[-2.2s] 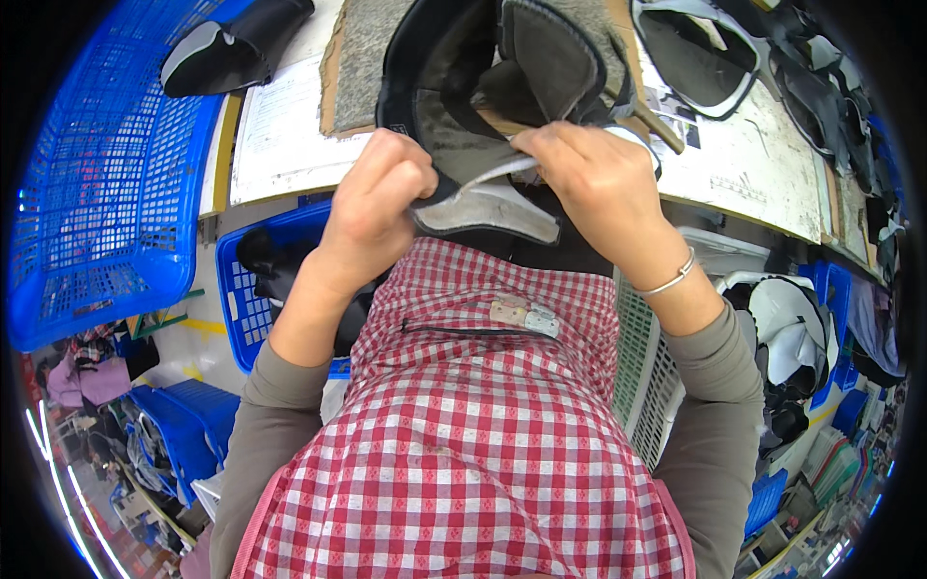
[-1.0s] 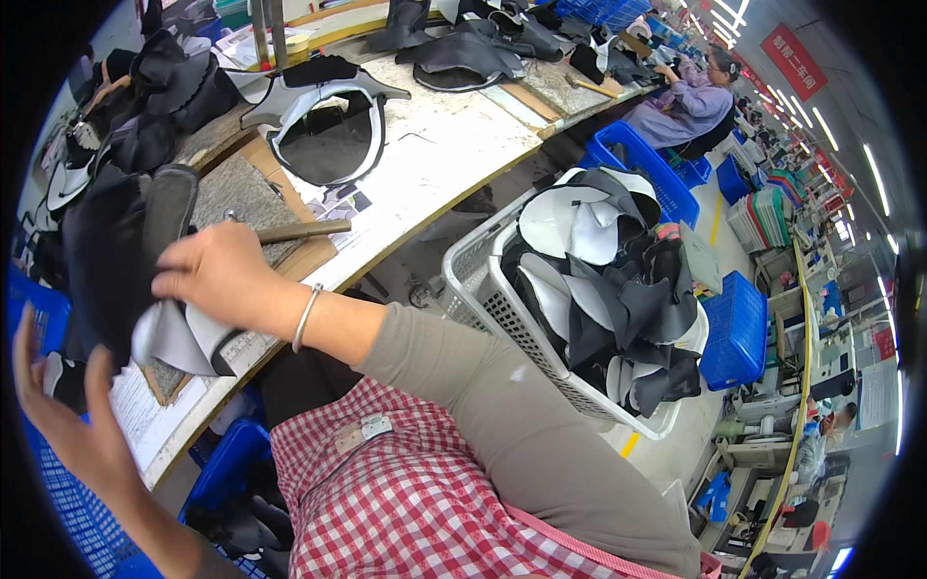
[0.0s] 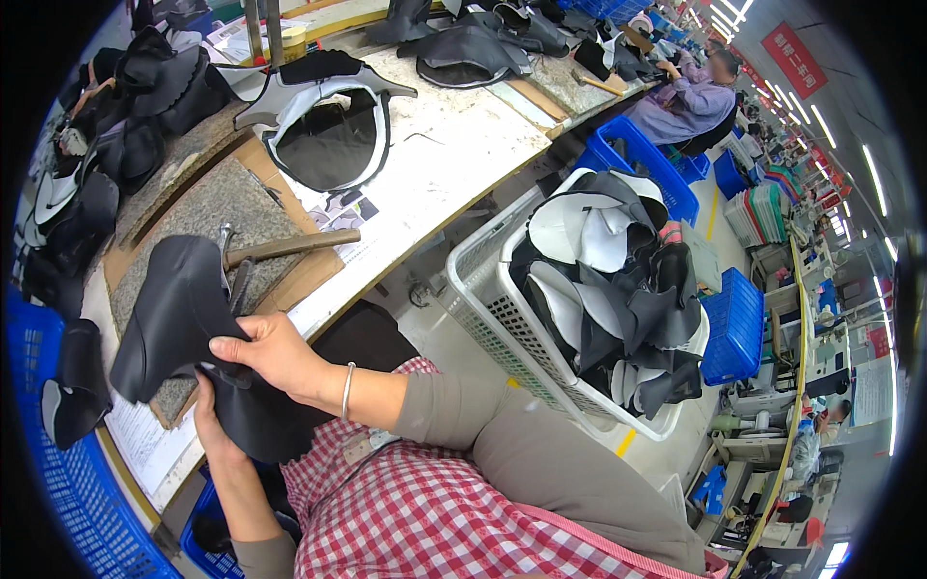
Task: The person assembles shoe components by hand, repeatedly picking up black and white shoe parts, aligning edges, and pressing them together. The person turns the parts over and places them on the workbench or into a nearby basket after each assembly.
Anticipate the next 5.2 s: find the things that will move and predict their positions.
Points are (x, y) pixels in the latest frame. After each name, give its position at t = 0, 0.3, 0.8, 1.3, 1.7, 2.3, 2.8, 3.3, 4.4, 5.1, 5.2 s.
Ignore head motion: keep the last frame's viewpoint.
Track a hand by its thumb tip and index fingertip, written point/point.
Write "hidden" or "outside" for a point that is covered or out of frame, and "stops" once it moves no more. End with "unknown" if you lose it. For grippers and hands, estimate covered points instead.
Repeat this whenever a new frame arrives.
black shoe upper with white and grey lining: (203, 340) (200, 352) (288, 361) (305, 384) (324, 389) (338, 381) (332, 416) (332, 411) (304, 465) (358, 470) (349, 481)
left hand: (195, 365)/(214, 349) (173, 368)/(167, 354) (198, 450)/(215, 457) (304, 467)/(291, 449) (323, 451)/(320, 440) (334, 442)/(335, 435) (343, 443)/(340, 426) (340, 445)/(342, 428) (270, 466)/(267, 464) (289, 476)/(291, 456) (287, 463)/(288, 450)
right hand: (216, 337)/(233, 355) (218, 358)/(243, 365) (315, 460)/(314, 448) (347, 462)/(349, 454) (355, 466)/(357, 456) (360, 460)/(362, 448) (357, 440)/(372, 430) (353, 441)/(369, 427) (293, 473)/(288, 447) (358, 469)/(356, 440) (353, 470)/(352, 446)

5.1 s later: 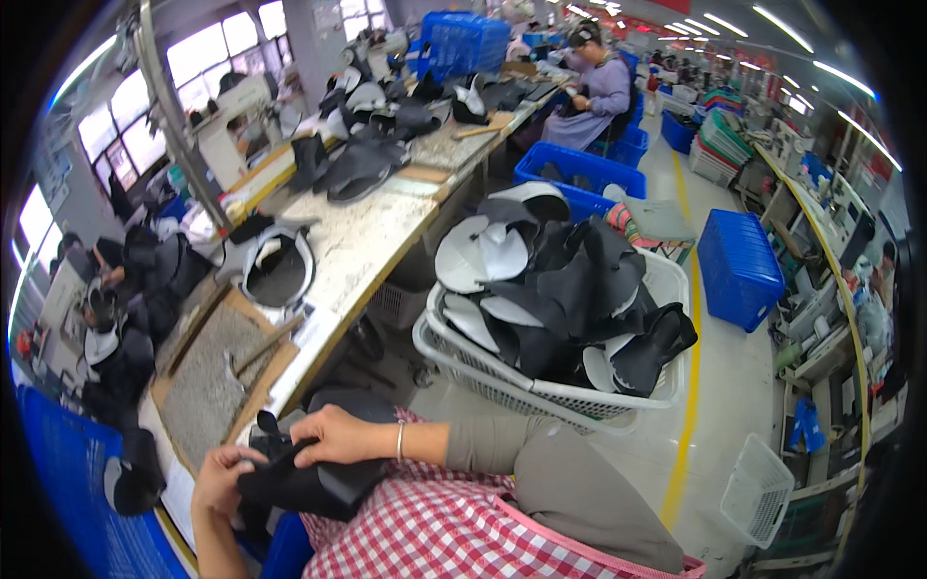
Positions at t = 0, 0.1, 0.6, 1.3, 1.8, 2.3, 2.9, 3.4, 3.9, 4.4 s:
left hand: (255, 469)/(261, 462) (261, 469)/(264, 463) (284, 468)/(290, 454) (273, 458)/(281, 447) (272, 458)/(275, 451) (261, 456)/(269, 459) (279, 467)/(284, 456) (278, 457)/(282, 448) (260, 459)/(271, 449) (276, 472)/(263, 458)
right hand: (301, 464)/(300, 446) (301, 468)/(300, 453) (325, 463)/(322, 455) (303, 466)/(307, 462) (307, 460)/(316, 457) (312, 462)/(311, 452) (307, 467)/(306, 456) (300, 469)/(303, 458) (300, 467)/(310, 462) (285, 468)/(288, 451)

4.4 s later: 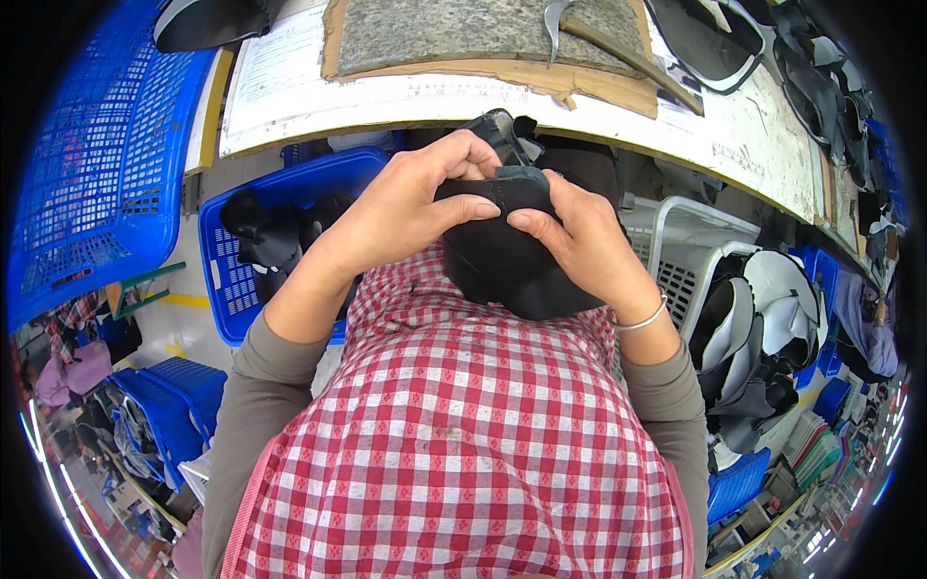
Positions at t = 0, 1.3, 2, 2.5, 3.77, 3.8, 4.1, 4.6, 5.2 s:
black shoe upper with white and grey lining: (510, 232) (507, 231) (504, 238) (381, 282) (498, 208) (491, 209) (469, 211) (494, 204) (507, 222)
left hand: (488, 210)/(493, 172) (465, 205)/(463, 190) (483, 198)/(481, 185) (422, 89)/(418, 120) (409, 251)/(398, 187) (421, 236)/(419, 187) (417, 134)/(408, 117) (446, 221)/(454, 205) (460, 265)/(450, 269)
right hand: (505, 220)/(528, 198) (525, 247)/(556, 242) (518, 250)/(523, 218) (517, 239)/(517, 204) (581, 214)/(594, 202) (579, 212)/(592, 200) (566, 248)/(578, 221) (587, 294)/(581, 269) (586, 302)/(585, 276)

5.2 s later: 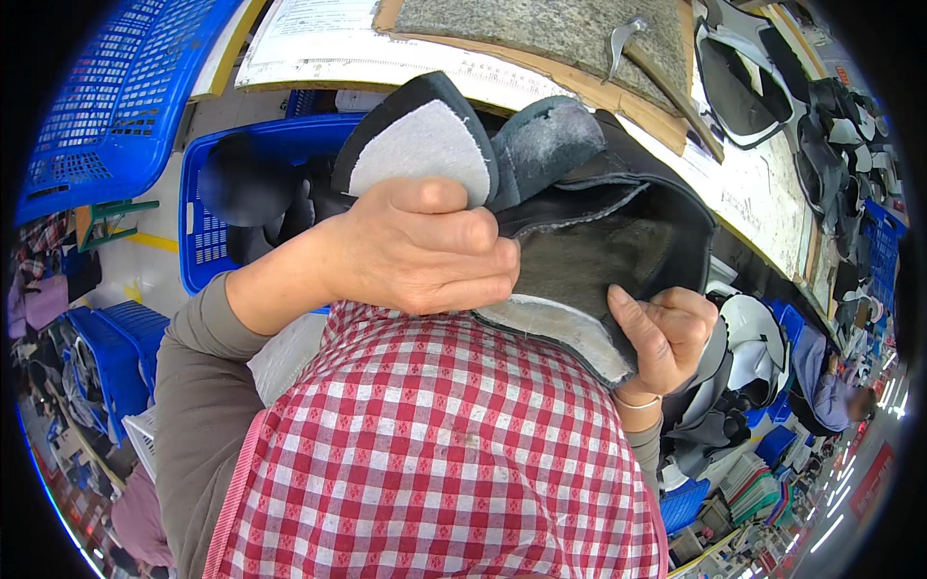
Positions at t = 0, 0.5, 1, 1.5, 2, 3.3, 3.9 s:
black shoe upper with white and grey lining: (543, 224) (502, 146) (544, 213) (533, 193) (516, 215) (521, 234) (532, 230)
left hand: (485, 259)/(477, 261) (541, 231)/(551, 230) (538, 157)/(566, 152) (488, 243)/(513, 246) (541, 186)/(544, 173) (525, 195)/(536, 193) (525, 211)/(527, 201)
right hand: (597, 319)/(609, 295) (588, 257)/(589, 233) (560, 210)/(563, 204) (561, 210)/(560, 190) (544, 223)/(553, 214) (557, 225)/(576, 197) (578, 214)/(601, 192)

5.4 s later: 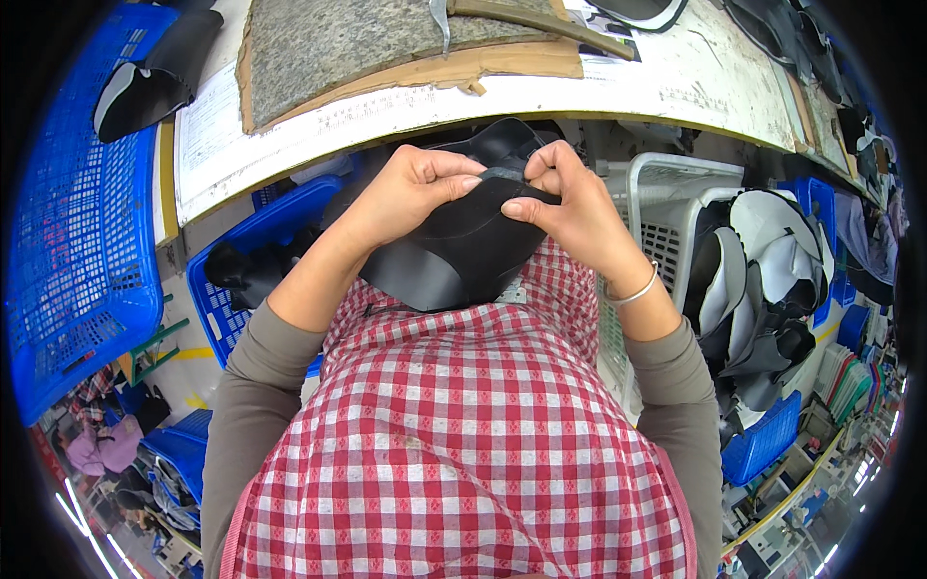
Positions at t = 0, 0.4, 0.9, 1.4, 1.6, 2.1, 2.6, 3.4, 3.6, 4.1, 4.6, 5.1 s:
black shoe upper with white and grey lining: (461, 229) (462, 229) (453, 235) (456, 236) (469, 235) (491, 238) (473, 228) (211, 20) (201, 28) stops
black shoe upper with white and grey lining: (637, 10) (637, 10) (637, 10) (637, 10) (637, 10) (637, 10) (637, 10) (637, 10) outside outside outside (457, 34)
left hand: (476, 185)/(490, 177) (471, 190)/(484, 186) (488, 197)/(468, 198) (486, 179)/(485, 178) (487, 174)/(484, 170) (494, 221)/(478, 217) (454, 245)/(449, 229) (269, 84)/(266, 46) (214, 110)/(224, 80) (293, 10)/outside (364, 114)/(362, 76) (394, 150)/(424, 113)
right hand: (508, 206)/(534, 177) (497, 211)/(515, 194) (479, 212)/(513, 192) (477, 204)/(506, 172) (481, 205)/(504, 195) (533, 200)/(545, 206) (547, 244)/(552, 225) outside outside (508, 27)/outside (571, 95)/(552, 36) (502, 161)/(491, 98)

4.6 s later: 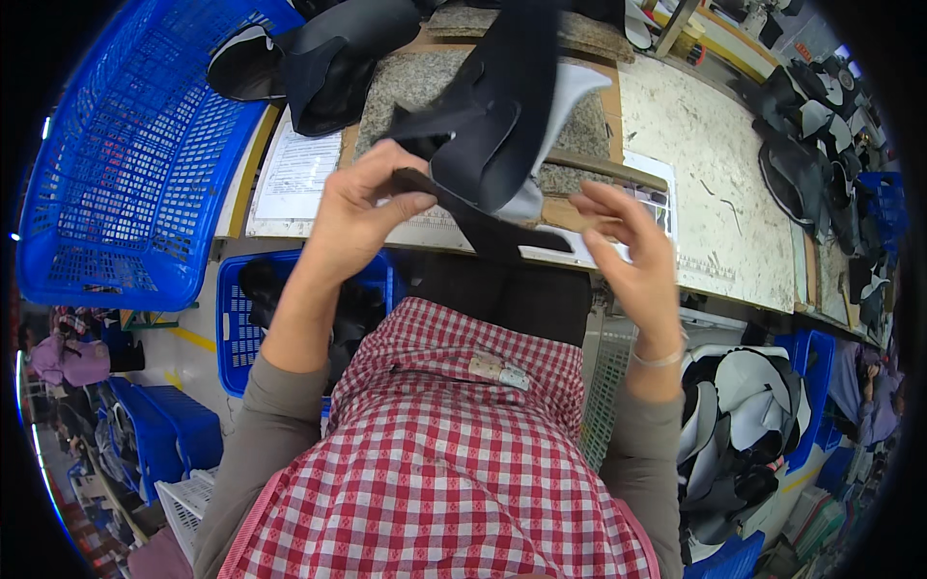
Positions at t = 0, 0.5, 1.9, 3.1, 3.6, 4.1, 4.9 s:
black shoe upper with white and grey lining: (492, 130) (495, 186) (519, 222) (499, 218) (528, 166) (601, 127) (542, 129)
left hand: (436, 207)/(443, 183) (446, 237)/(469, 221) (446, 242)/(464, 227) (437, 282)/(453, 259) (406, 210)/(427, 191) (440, 99)/(460, 43) (495, 168)/(502, 175)
right hand: (568, 233)/(566, 189) (510, 267)/(509, 224) (575, 317)/(540, 303) (535, 276)/(524, 255) (495, 248)/(500, 240) (500, 115)/(514, 126) (561, 173)/(554, 180)

